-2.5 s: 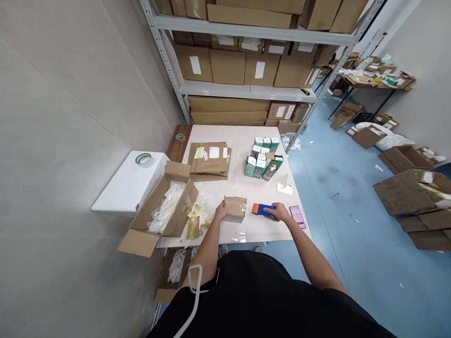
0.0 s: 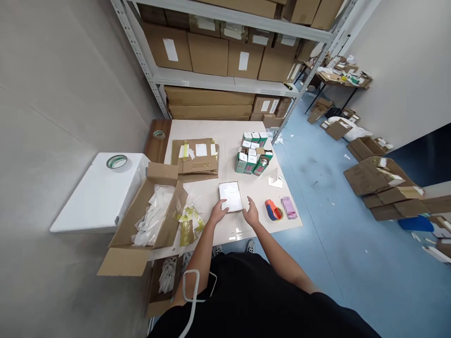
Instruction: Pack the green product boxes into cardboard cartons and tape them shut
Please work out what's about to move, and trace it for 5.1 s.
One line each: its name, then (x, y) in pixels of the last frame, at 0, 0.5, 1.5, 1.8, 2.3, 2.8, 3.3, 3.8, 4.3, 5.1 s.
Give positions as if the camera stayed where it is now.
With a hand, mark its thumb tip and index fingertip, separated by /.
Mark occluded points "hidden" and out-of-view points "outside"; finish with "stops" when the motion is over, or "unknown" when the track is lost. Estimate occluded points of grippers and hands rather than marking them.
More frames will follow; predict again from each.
white shipping label: hidden hidden (259, 173) (260, 179) (257, 188) (260, 176) (255, 178) (253, 172) (253, 173) (259, 181)
white shipping label: (276, 182) (276, 182) (275, 182) (270, 191) (280, 188) (269, 186) (259, 182) stops
left hand: (228, 209)/(227, 200) (239, 205)/(233, 197) (248, 196)/(246, 190) (269, 186)/(270, 175) (268, 179)/(264, 181) (266, 179)/(260, 174) (267, 180)/(261, 178) (266, 174)/(259, 172) (266, 174)/(258, 172) (269, 181)/(260, 174)
right hand: (245, 209)/(248, 197) (261, 205)/(265, 193) (279, 182)/(278, 180) (284, 185)/(281, 185) (297, 180)/(295, 182) (291, 179)/(288, 172) (275, 176)/(272, 174) (273, 180)/(271, 180) (272, 181)/(270, 181) (276, 182)/(274, 184)

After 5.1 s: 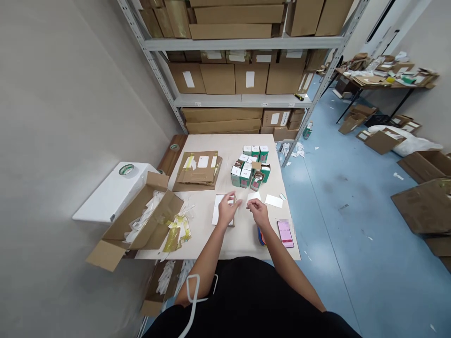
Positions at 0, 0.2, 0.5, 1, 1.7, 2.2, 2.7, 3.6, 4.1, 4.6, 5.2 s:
white shipping label: (240, 199) (241, 206) (236, 208) (198, 223) outside outside (127, 260) (225, 208) stops
white label backing strip: hidden hidden hidden hidden (99, 301) (87, 318) hidden hidden hidden hidden hidden
left hand: (243, 201)/(237, 192) (242, 202)/(244, 202) (228, 203)/(236, 205) (184, 226)/(190, 226) outside outside (107, 292)/(113, 285) (220, 217)/(216, 218) (220, 215)/(217, 216) (220, 216)/(217, 216) (225, 217)/(226, 206)
right hand: (248, 203)/(248, 205) (245, 206)/(244, 208) (237, 207)/(237, 208) (192, 222)/(195, 221) (95, 314)/(108, 305) (78, 319)/(91, 322) (103, 283)/(116, 285) (225, 216)/(231, 214) (226, 215)/(229, 214) (227, 216)/(229, 215) (227, 223)/(234, 218)

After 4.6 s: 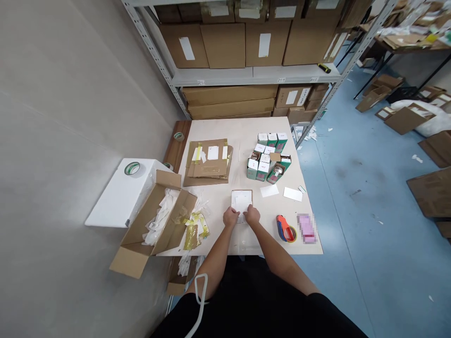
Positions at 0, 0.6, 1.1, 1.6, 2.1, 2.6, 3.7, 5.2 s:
small brown cardboard carton: (242, 204) (241, 205) (230, 204) (224, 205) (235, 206) (192, 244) outside hidden
white shipping label: (242, 201) (242, 203) (224, 201) hidden hidden hidden hidden hidden
left hand: (239, 212)/(235, 212) (243, 213)/(243, 200) (226, 205)/(224, 202) (224, 222)/(221, 206) (236, 223)/(232, 209) (204, 265)/(191, 254) outside unknown
right hand: (245, 212)/(248, 210) (246, 219)/(253, 213) (240, 219)/(241, 210) (231, 220)/(230, 207) (246, 217)/(241, 205) (216, 248)/(202, 243) outside (226, 248)/(219, 236)

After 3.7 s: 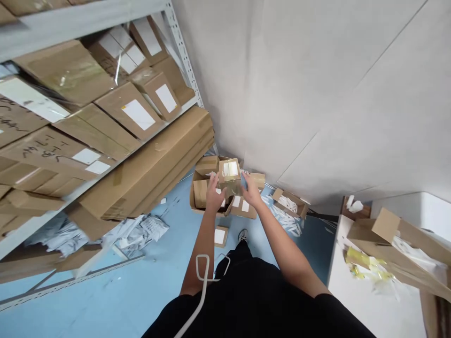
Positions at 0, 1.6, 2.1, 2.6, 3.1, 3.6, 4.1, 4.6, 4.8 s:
right hand: (242, 187)/(240, 173) outside outside outside outside outside outside outside outside

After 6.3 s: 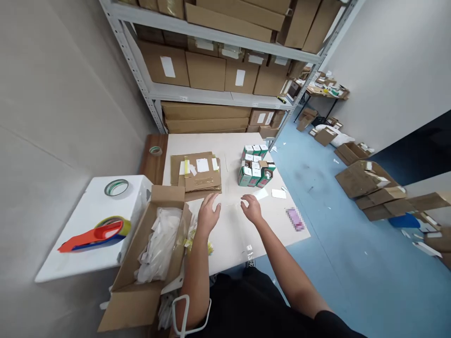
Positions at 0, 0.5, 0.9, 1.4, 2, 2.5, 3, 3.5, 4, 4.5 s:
open green product box: (264, 178) (264, 178) (264, 177) (263, 182) (260, 188) (236, 203) (230, 220) (232, 222) (235, 221) (229, 220)
pale blue bottle: hidden hidden (271, 172) (269, 179) (263, 185) (237, 202) (230, 220) (233, 222) (236, 221) (229, 220)
left hand: (218, 204)/(219, 194) (247, 193)/(246, 186) (272, 180)/(271, 172) (267, 185)/(268, 178) (262, 192)/(262, 184) (237, 211)/(236, 201) (230, 229)/(230, 217) (232, 230)/(231, 218) (233, 232)/(232, 217) (229, 227)/(224, 214)
right hand: (243, 202)/(240, 200) (268, 186)/(266, 179) (273, 184)/(273, 175) (272, 186)/(267, 175) (267, 193)/(262, 184) (244, 210)/(238, 200) (237, 229)/(230, 216) (240, 230)/(233, 217) (242, 226)/(238, 219) (229, 223)/(233, 216)

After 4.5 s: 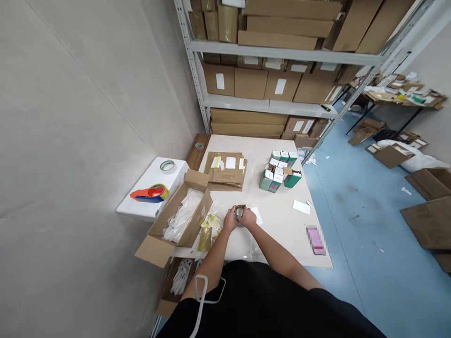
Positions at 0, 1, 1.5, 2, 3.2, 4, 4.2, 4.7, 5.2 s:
pale blue bottle: (240, 213) (247, 192) (252, 192) (257, 186) (266, 188) (261, 186) (259, 185) (255, 187) (245, 199)
left hand: (238, 220)/(237, 207) (243, 222)/(237, 210) (246, 191)/(236, 176) (261, 178)/(242, 157) (270, 182)/(249, 156) (269, 181)/(244, 157) (265, 179)/(242, 156) (258, 180)/(244, 161) (249, 197)/(242, 183)
right hand: (238, 216)/(244, 211) (249, 189)/(250, 176) (255, 178)/(260, 163) (258, 200)/(263, 172) (260, 202)/(271, 173) (259, 197)/(275, 171) (258, 197)/(271, 171) (250, 201)/(265, 176) (250, 213)/(253, 201)

